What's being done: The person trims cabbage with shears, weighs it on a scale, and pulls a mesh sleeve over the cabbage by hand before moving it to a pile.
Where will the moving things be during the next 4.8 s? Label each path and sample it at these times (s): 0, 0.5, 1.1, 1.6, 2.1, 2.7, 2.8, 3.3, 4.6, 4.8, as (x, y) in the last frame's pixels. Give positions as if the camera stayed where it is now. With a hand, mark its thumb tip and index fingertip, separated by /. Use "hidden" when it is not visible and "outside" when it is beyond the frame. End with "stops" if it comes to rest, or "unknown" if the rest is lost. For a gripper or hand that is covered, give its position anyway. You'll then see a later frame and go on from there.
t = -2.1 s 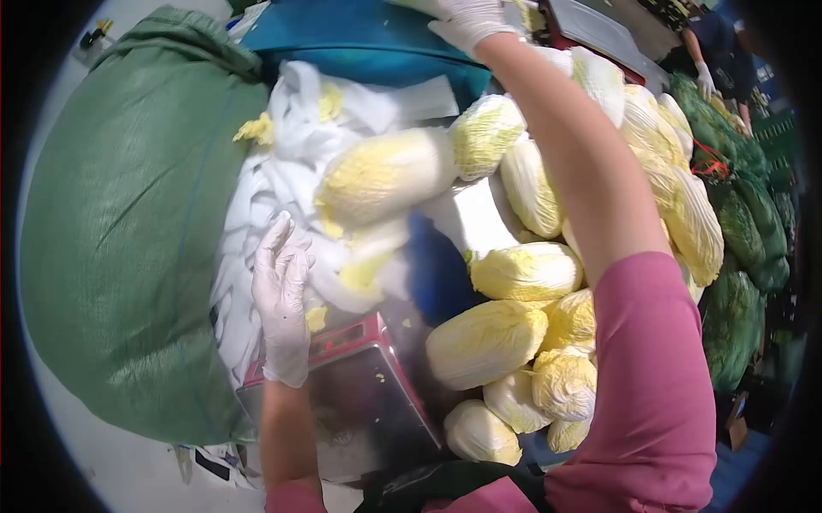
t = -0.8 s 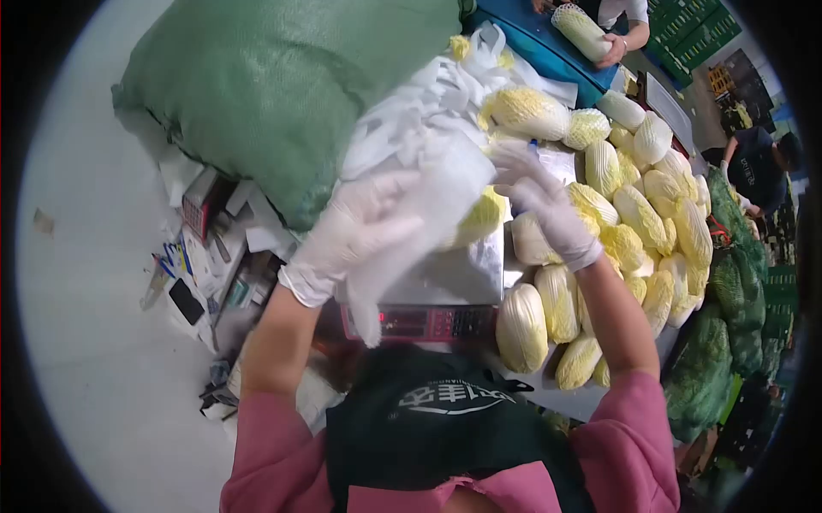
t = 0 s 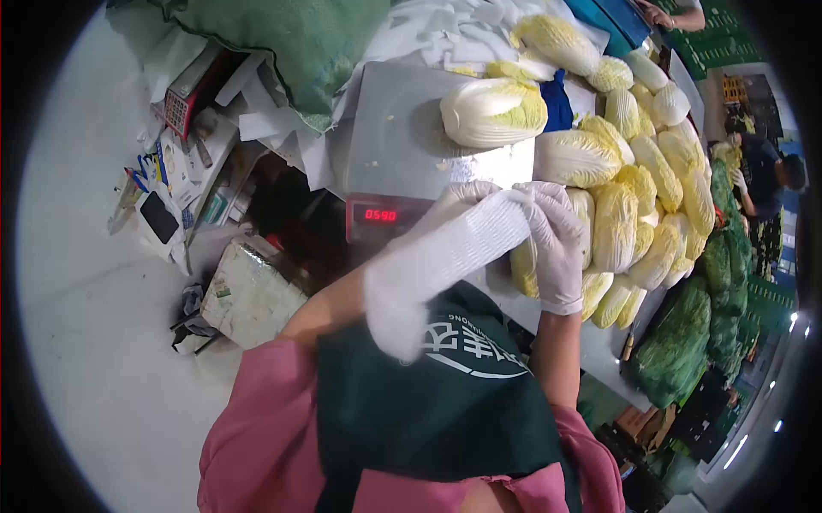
napa cabbage: (493, 113) (493, 113) (493, 113) (517, 116) (508, 105) (649, 3) (645, 3) (640, 4) (640, 4) hidden
white foam mesh sleeve: (443, 256) (536, 233) (442, 129) (524, 127) (523, 109) (653, 6) (647, 4) (640, 7) (640, 7) hidden
napa cabbage: (622, 113) (622, 113) (622, 113) (622, 113) (622, 113) (622, 113) (622, 113) (621, 117) (477, 127) (477, 127)
white foam mesh sleeve: hidden hidden hidden hidden hidden hidden hidden hidden (558, 12) (560, 110)
left hand: (508, 216)/(518, 208) (474, 169)/(504, 164) (406, 72)/(409, 76) (498, 69)/(521, 83) (522, 48)/(544, 66) (606, 29)/(590, 1) (579, 30)/(564, 6) (539, 38)/(530, 17) outside outside
right hand: (522, 208)/(516, 195) (546, 197)/(525, 185) (481, 152)/(508, 128) (559, 96)/(546, 92) (559, 52)/(554, 48) (645, 15)/(665, 9) (640, 9)/outside (624, 92)/(640, 101) (618, 15)/outside (670, 12)/outside

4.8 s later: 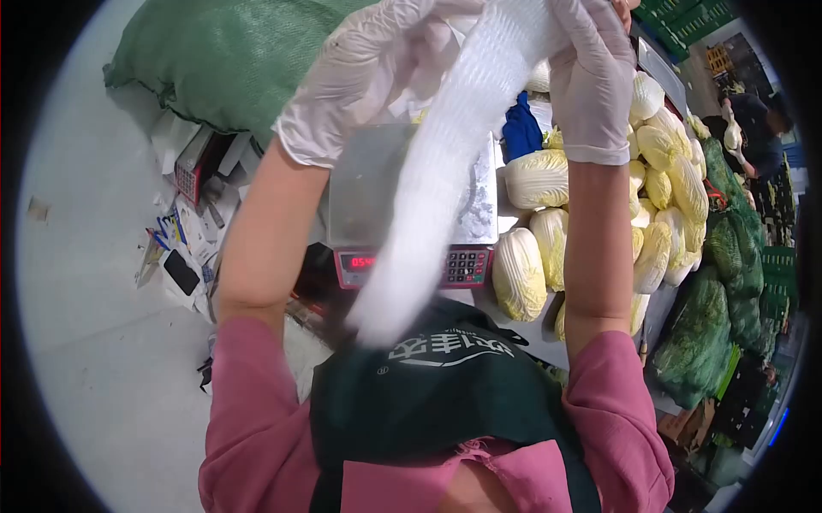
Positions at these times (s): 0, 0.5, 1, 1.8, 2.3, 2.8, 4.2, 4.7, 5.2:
napa cabbage: (436, 171) (436, 171) (436, 171) (430, 184) (557, 20) hidden outside hidden hidden
white foam mesh sleeve: (443, 160) (590, 145) (422, 255) (436, 190) (567, 16) hidden outside hidden hidden
napa cabbage: (538, 178) (538, 178) (538, 178) (538, 178) (538, 178) (538, 178) (440, 173) (427, 170) (427, 170)
white foam mesh sleeve: hidden hidden hidden hidden hidden hidden (351, 74) (428, 306) (513, 318)
left hand: (455, 38)/(482, 20) (450, 70)/(480, 63) (384, 205)/(377, 201) (414, 129)/(443, 125) (496, 46)/(476, 21) (437, 77)/(432, 70) (397, 170)/(383, 149) (483, 208)/(492, 185) (454, 264)/(463, 263)
right hand: (534, 12)/outside (520, 103)/(513, 89) (468, 232)/(470, 217) (466, 135)/(457, 139) (567, 42)/(582, 25) (571, 24)/outside (398, 57)/(402, 55) (483, 186)/(487, 178) (523, 236)/(496, 227)

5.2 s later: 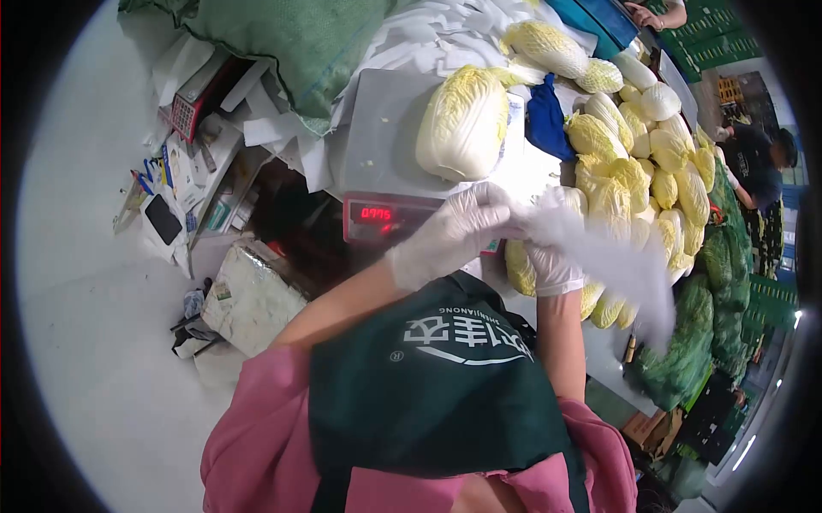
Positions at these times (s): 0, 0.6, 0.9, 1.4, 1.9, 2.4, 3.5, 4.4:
napa cabbage: (462, 123) (462, 123) (473, 128) (445, 105) (504, 117) (609, 3) outside outside
white foam mesh sleeve: (604, 256) (443, 201) (460, 133) (443, 110) (499, 127) (610, 4) outside outside
napa cabbage: (692, 195) (692, 195) (692, 195) (692, 195) (692, 195) (692, 195) (699, 193) (474, 111)
left hand: (510, 208)/(518, 209) (412, 157)/(403, 155) (414, 115)/(417, 113) (408, 105)/(410, 99) (482, 59)/(491, 52) (562, 42)/(544, 6) (547, 100)/(547, 78) (459, 153)/(427, 130)
right hand: (565, 198)/(541, 184) (486, 206)/(488, 199) (515, 124)/(503, 112) (487, 105)/(471, 106) (551, 80)/(537, 74) (642, 16)/(630, 15) (697, 201)/(709, 195) (491, 14)/(489, 10)

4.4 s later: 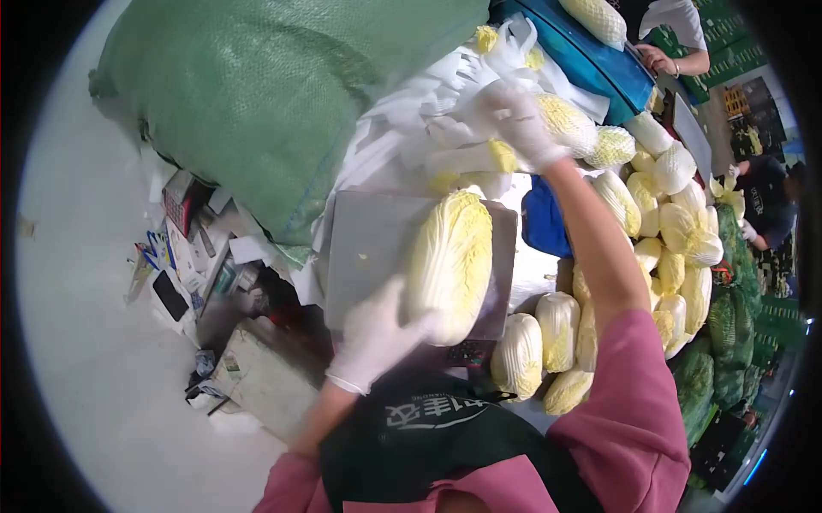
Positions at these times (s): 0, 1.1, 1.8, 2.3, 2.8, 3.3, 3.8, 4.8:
napa cabbage: (451, 265) (443, 296) (443, 296) (459, 308) (472, 346) (637, 107) (650, 68) hidden
white foam mesh sleeve: (450, 131) (578, 414) (486, 427) (457, 361) (471, 353) (636, 111) (651, 70) hidden
white foam mesh sleeve: hidden (513, 374) (513, 374) (513, 374) (513, 374) (513, 374) (513, 374) (503, 390)
left hand: (433, 314)/(402, 282) (500, 369)/(512, 363) (463, 398)/(466, 391) (396, 293)/(418, 276) (464, 245)/(493, 235) (611, 112)/(590, 80) (521, 155)/(510, 136) (430, 291)/(396, 247)
right hand: (482, 110)/(480, 103) (557, 319)/(554, 308) (534, 375)/(531, 368) (498, 293)/(485, 266) (508, 234)/(489, 222) (654, 155)/(646, 126) (656, 149)/(673, 121) (497, 347)/(498, 335)

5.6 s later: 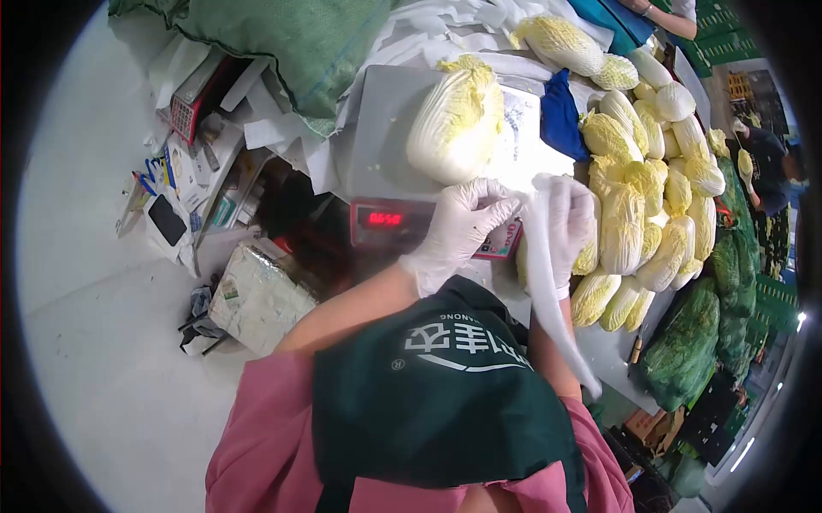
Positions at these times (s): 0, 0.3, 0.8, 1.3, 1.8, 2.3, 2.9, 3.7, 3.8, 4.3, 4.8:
napa cabbage: (455, 124) (455, 124) (461, 114) (459, 118) (564, 99) outside outside stops
white foam mesh sleeve: (546, 282) (474, 311) (443, 181) (451, 123) (553, 108) outside outside stops
napa cabbage: (623, 118) (623, 118) (623, 118) (623, 118) (623, 118) (623, 118) (623, 118) (502, 121) (488, 131) (492, 123) (492, 123)
white foam mesh sleeve: hidden hidden hidden hidden hidden hidden hidden hidden hidden (555, 31) (611, 283)
left hand: (512, 207)/(516, 199) (473, 195)/(484, 187) (414, 124)/(412, 99) (444, 87)/(448, 78) (565, 32)/(575, 34) (557, 58)/(542, 29) (570, 101)/(570, 80) (516, 115)/(489, 76) (501, 136)/(467, 92) (459, 97)/(457, 64) (565, 173)/(572, 166)
right hand: (543, 188)/(549, 179) (504, 257)/(477, 237) (483, 147)/(493, 125) (489, 134)/(482, 118) (649, 124)/(621, 103) outside/(651, 7) (653, 142)/(659, 123) (532, 149)/(503, 135) (542, 81)/(526, 58) (549, 32)/(551, 24) (583, 184)/(567, 164)

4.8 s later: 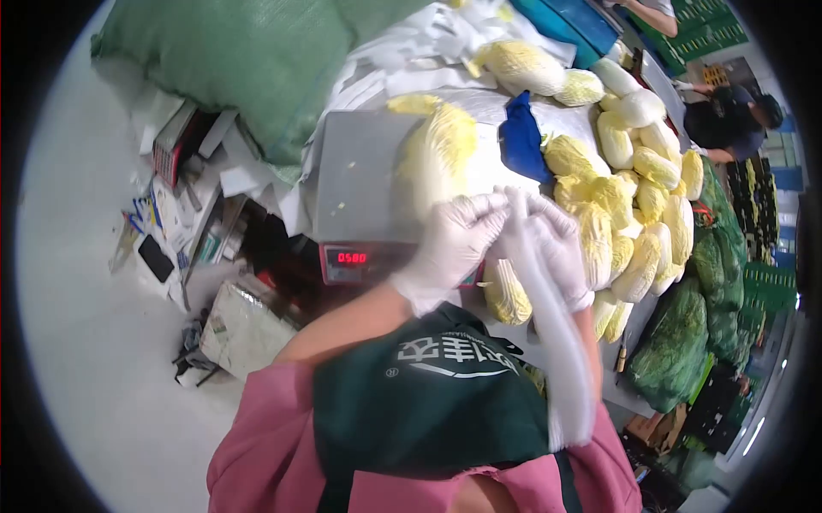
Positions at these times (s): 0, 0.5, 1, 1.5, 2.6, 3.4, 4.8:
napa cabbage: (438, 160) (438, 160) (438, 160) (449, 170) outside (622, 13) hidden
white foam mesh sleeve: (555, 314) (546, 350) (458, 244) (451, 172) outside (623, 15) hidden
napa cabbage: (615, 139) (615, 139) (615, 139) (615, 139) hidden (621, 126) (421, 136)
left hand: (506, 211)/(513, 203) (475, 243)/(482, 239) (417, 206)/(404, 202) (401, 152)/(418, 151) (480, 62)/(456, 39) (514, 114)/(515, 101) (327, 73)/(318, 57)
right hand: (526, 219)/(513, 198) (533, 254)/(508, 248) (490, 225)/(490, 224) (458, 181)/(454, 164) outside (611, 143)/(623, 140) (533, 32)/(528, 18)

